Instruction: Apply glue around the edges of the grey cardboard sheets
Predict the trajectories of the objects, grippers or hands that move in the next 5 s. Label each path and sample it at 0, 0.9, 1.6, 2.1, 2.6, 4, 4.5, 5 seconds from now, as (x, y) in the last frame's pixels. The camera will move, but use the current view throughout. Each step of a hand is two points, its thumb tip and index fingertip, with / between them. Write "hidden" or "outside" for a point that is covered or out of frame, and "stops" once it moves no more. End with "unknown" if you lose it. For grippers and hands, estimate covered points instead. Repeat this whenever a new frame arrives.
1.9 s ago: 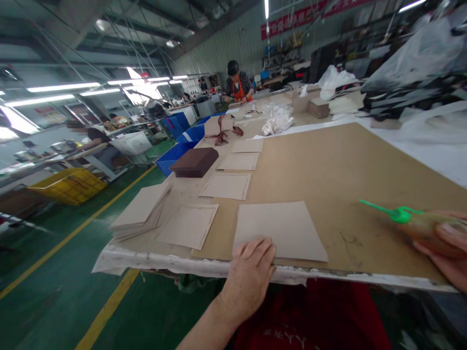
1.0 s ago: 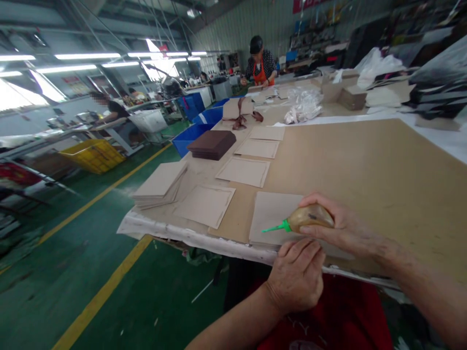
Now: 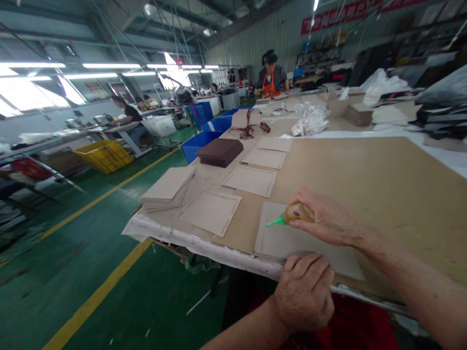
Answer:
glue bottle with green nozzle: (298, 213) (323, 192) (347, 194) (332, 195) (380, 203) (392, 219) (443, 269) outside
left hand: (331, 294)/(335, 270) (329, 290)/(335, 269) (327, 289)/(334, 268) (324, 285)/(334, 268) stops
right hand: (292, 220)/(292, 211) (315, 200)/(318, 191) (338, 203)/(341, 192) (328, 205)/(330, 194) (371, 212)/(374, 201) (384, 229)/(384, 216) (423, 277)/(413, 256) outside/(453, 259)

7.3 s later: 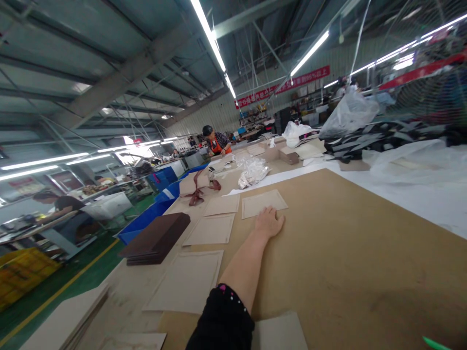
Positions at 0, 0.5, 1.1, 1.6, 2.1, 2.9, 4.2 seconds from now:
grey cardboard sheet: (263, 202) (261, 193) stops
left hand: (284, 221)/(279, 212) (278, 207)/(273, 199) (237, 290)/(244, 269) outside outside outside outside

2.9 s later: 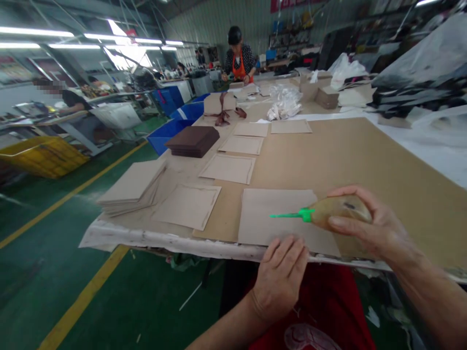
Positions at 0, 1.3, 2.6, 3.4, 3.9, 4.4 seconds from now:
glue bottle with green nozzle: hidden (271, 193) (341, 176) (364, 198) (362, 193) (398, 236)
left hand: (300, 269)/(308, 253) (304, 256)/(306, 244) (299, 254)/(305, 242) (298, 251)/(306, 241) stops

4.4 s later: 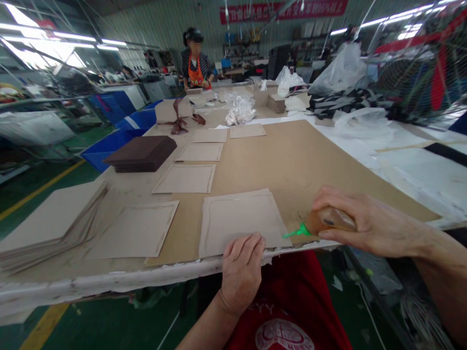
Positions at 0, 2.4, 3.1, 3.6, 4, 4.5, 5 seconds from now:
glue bottle with green nozzle: (327, 221) hidden (319, 187) (325, 194) (291, 205) (232, 228) (230, 209)
left hand: (259, 251)/(266, 241) (253, 162)/(255, 158) (257, 245)/(254, 229) (262, 242)/(261, 231) (266, 250)/(271, 239) stops

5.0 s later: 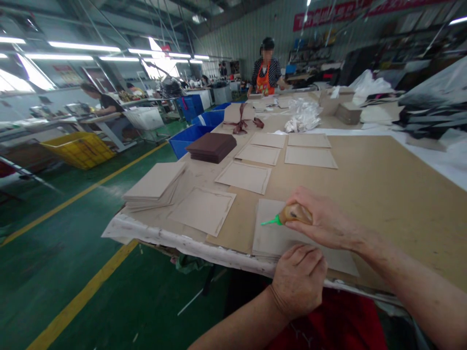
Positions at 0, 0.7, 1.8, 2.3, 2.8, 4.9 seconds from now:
glue bottle with green nozzle: (293, 215) (297, 190) (362, 193) (386, 215) (421, 249) hidden
grey cardboard sheet: (292, 236) (292, 236) (292, 236) (292, 236) (292, 236) (288, 141)
left hand: (324, 275)/(327, 262) (323, 273)/(328, 261) (319, 268)/(328, 259) (319, 267)/(329, 259) (320, 267)/(328, 257) (264, 118)/(261, 123)
right hand: (290, 222)/(289, 212) (291, 197)/(295, 186) (351, 205)/(354, 191) (374, 225)/(374, 213) (409, 266)/(402, 245) unknown

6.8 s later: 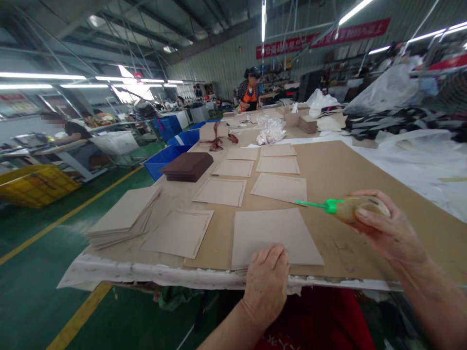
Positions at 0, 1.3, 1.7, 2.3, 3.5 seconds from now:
glue bottle with green nozzle: (359, 209) hidden hidden (357, 209) (268, 238)
grey cardboard sheet: (274, 235) (241, 180) (254, 175) (277, 240) (250, 232)
left hand: (286, 266)/(289, 254) (221, 161)/(223, 170) (236, 184)/(240, 184) (294, 270)/(294, 263) (289, 271)/(290, 257)

